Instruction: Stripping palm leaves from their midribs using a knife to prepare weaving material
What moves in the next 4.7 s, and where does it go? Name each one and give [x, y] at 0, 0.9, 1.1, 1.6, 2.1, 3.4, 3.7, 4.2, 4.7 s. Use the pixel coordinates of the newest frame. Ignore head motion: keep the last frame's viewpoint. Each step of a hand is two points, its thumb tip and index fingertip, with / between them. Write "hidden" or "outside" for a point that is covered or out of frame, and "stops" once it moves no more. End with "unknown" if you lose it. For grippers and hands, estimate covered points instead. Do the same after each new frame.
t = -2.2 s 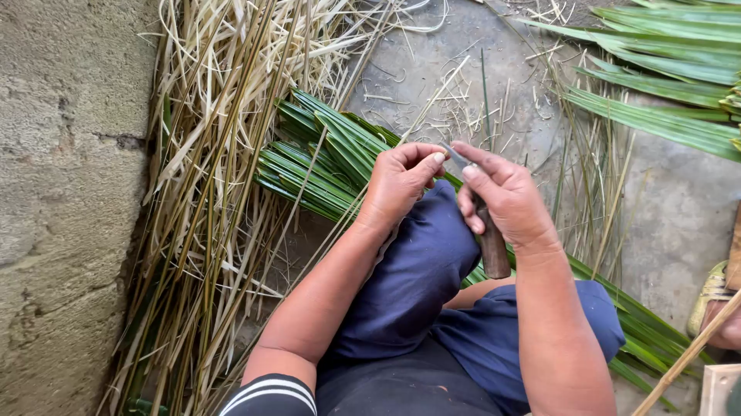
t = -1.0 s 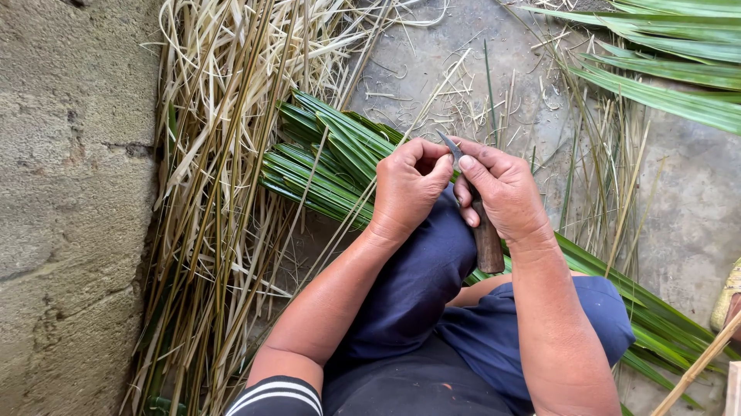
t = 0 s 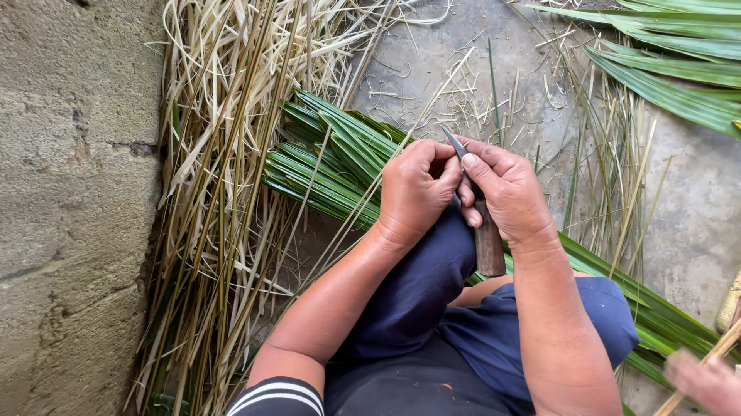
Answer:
small knife with wooden handle: [479, 205] [499, 199] [487, 202] [514, 186] [491, 204] [499, 186] [479, 190] [460, 177] [479, 154]
long thin palm midrib strip: [452, 159] [458, 147] [459, 150] [459, 154] [458, 155] [453, 146] [438, 155] [418, 136] [434, 146]
left hand: [457, 160]/[457, 160] [453, 158]/[458, 149] [453, 158]/[455, 149] [455, 165]/[457, 156] [456, 159]/[455, 156] [448, 157]/[449, 150] [436, 167]/[435, 152] [412, 142]/[416, 134] [430, 153]/[427, 143]
right hand: [467, 159]/[455, 141] [487, 149]/[473, 128] [473, 159]/[460, 136] [511, 131]/[499, 114] [476, 157]/[465, 143] [498, 138]/[491, 121] [460, 170]/[487, 135] [451, 168]/[456, 159] [455, 153]/[465, 154]

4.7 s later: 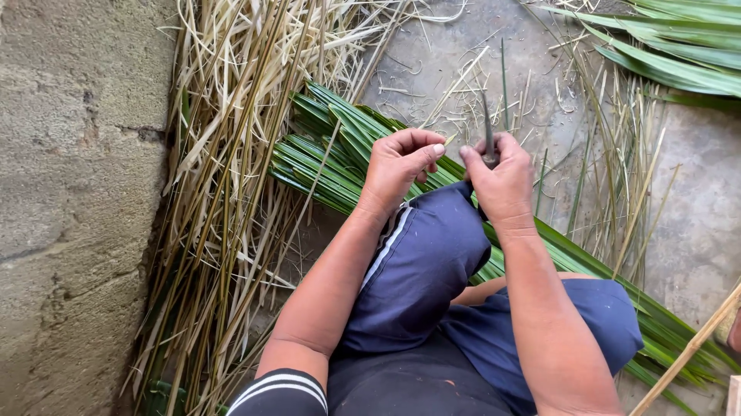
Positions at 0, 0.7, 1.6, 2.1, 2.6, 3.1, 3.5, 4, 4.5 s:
small knife with wooden handle: [490, 153] [518, 143] [465, 138] [465, 142] [464, 147] [461, 149] [458, 148] [454, 150] [449, 157]
long thin palm midrib strip: [446, 143] [446, 163] [440, 153] [444, 154] [449, 157] [447, 160] [445, 160] [443, 161] [440, 167]
left hand: [441, 150]/[439, 140] [435, 165]/[441, 163] [435, 163]/[441, 143] [449, 159]/[453, 144] [448, 161]/[454, 150] [445, 164]/[450, 157] [446, 162]/[451, 155] [442, 164]/[446, 158] [437, 174]/[442, 168]
right hand: [466, 151]/[475, 152] [483, 130]/[481, 127] [457, 138]/[463, 160] [452, 155]/[472, 154] [453, 162]/[468, 162] [453, 162]/[469, 167] [453, 160]/[467, 167] [449, 162]/[465, 169] [444, 168]/[462, 177]

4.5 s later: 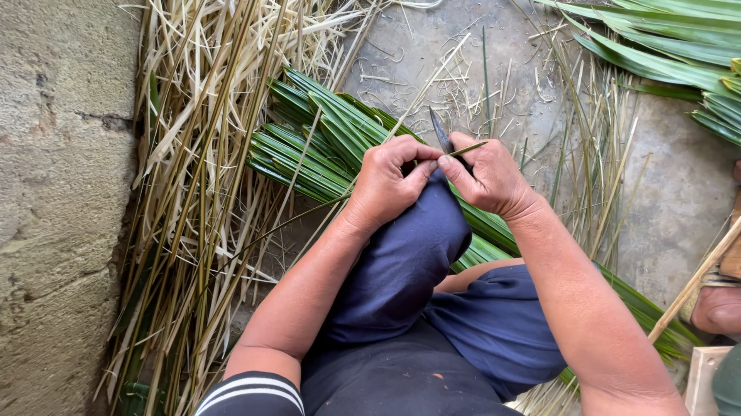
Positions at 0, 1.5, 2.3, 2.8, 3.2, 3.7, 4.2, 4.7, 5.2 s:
small knife with wooden handle: [448, 148] [452, 139] [510, 243] [544, 252] stops
long thin palm midrib strip: [438, 158] [425, 157] [441, 138] [456, 142] [460, 138] [478, 142] [479, 126] [467, 127] [457, 134]
left hand: [435, 166]/[441, 159] [433, 157]/[439, 146] [441, 144]/[456, 120] [456, 151]/[469, 123] [465, 144]/[478, 115] [481, 147]/[492, 126] [483, 119]/[500, 97] [481, 70]/[477, 118] [458, 56]/[448, 117]
right hand: [442, 160]/[460, 169] [434, 163]/[448, 152] [496, 255]/[505, 231] [562, 132]/[564, 112] [512, 116]/[518, 103] [512, 124]/[521, 112] [519, 99]/[529, 96] [484, 115]/[496, 111] [486, 119]/[487, 122]

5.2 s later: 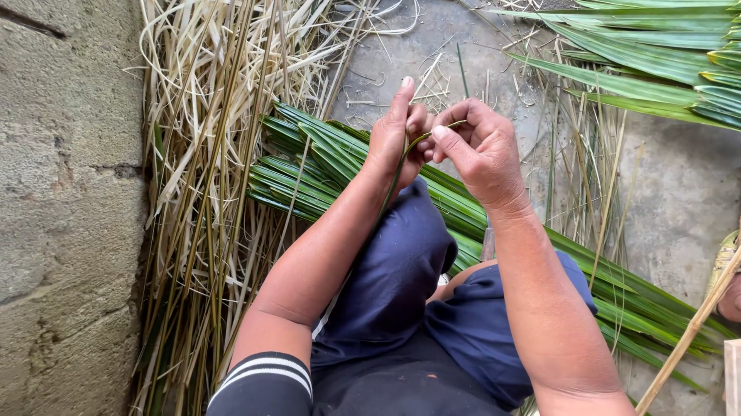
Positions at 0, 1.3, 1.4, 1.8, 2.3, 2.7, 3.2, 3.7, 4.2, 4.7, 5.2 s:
long thin palm midrib strip: [415, 143] [411, 160] [406, 161] [396, 173] [410, 152] [394, 169] [405, 148] [387, 174] [412, 146] [400, 156] [415, 145]
left hand: [404, 75]/[405, 129] [419, 82]/[441, 124] [422, 80]/[421, 118] [396, 61]/[400, 102] [424, 74]/[424, 117] [382, 59]/[397, 99] [419, 75]/[420, 117] [382, 59]/[391, 96] [421, 69]/[424, 107] [427, 48]/[442, 91] [427, 54]/[435, 88]
right hand: [437, 126]/[439, 129] [423, 158]/[425, 151] [415, 160]/[422, 156] [403, 177]/[401, 171] [421, 149]/[426, 142] [400, 174]/[398, 165] [413, 150]/[418, 145] [390, 180]/[390, 174] [419, 147]/[423, 140] [407, 158]/[410, 151] [421, 144]/[426, 138]

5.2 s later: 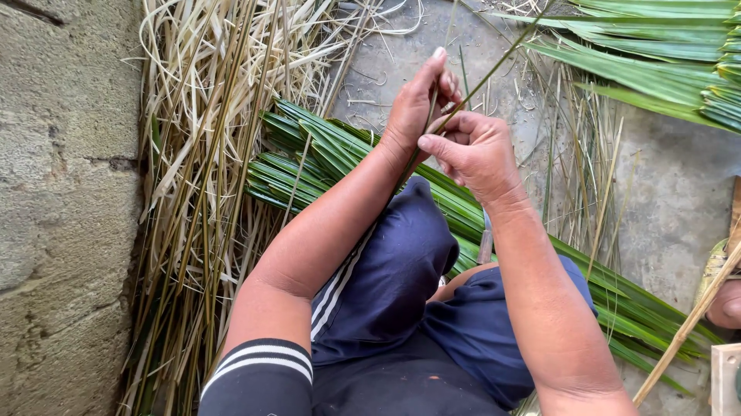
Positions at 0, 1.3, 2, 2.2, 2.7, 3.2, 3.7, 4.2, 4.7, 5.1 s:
long thin palm midrib strip: [420, 144] [423, 142] [411, 155] [419, 143] [447, 116] [439, 126] [441, 129] [425, 138] [427, 127] [423, 135]
left hand: [435, 54]/[442, 88] [447, 60]/[460, 101] [405, 42]/[419, 79] [431, 49]/[438, 85] [486, 40]/[469, 88] [448, 41]/[449, 77] [455, 49]/[466, 84] [424, 39]/[428, 59] [438, 82]/[449, 103] [426, 70]/[437, 89]
right hand: [427, 144]/[432, 138] [432, 141]/[437, 134] [413, 159]/[420, 152] [427, 143]/[432, 134] [449, 119]/[458, 114] [446, 126]/[454, 120] [447, 128]/[456, 128] [428, 141]/[433, 140] [433, 131]/[437, 125] [430, 137]/[432, 133]

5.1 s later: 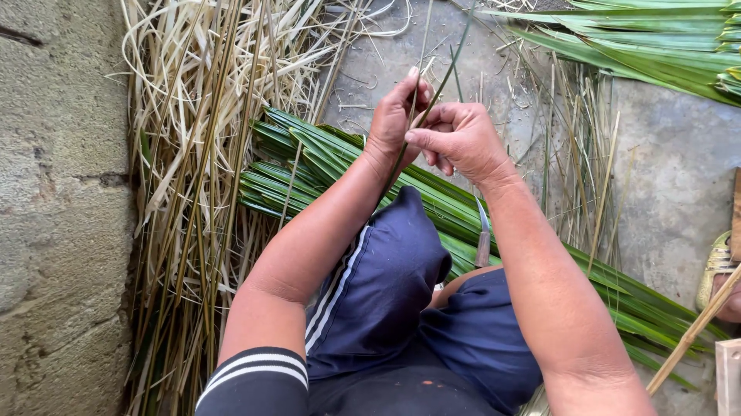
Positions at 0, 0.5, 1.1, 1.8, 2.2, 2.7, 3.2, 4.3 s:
long thin palm midrib strip: [409, 136] [399, 145] [395, 155] [398, 148] [384, 170] [399, 139] [392, 154] [401, 141]
left hand: [410, 72]/[421, 90] [405, 70]/[422, 104] [400, 57]/[407, 85] [401, 80]/[403, 107] [380, 63]/[385, 89] [405, 86]/[416, 114] [391, 68]/[400, 91] [402, 77]/[406, 95]
right hand: [414, 138]/[416, 135] [405, 147]/[409, 142] [397, 159]/[400, 153] [400, 150]/[406, 139] [384, 175]/[385, 161] [402, 143]/[408, 138] [393, 158]/[402, 152] [402, 141]/[410, 135]

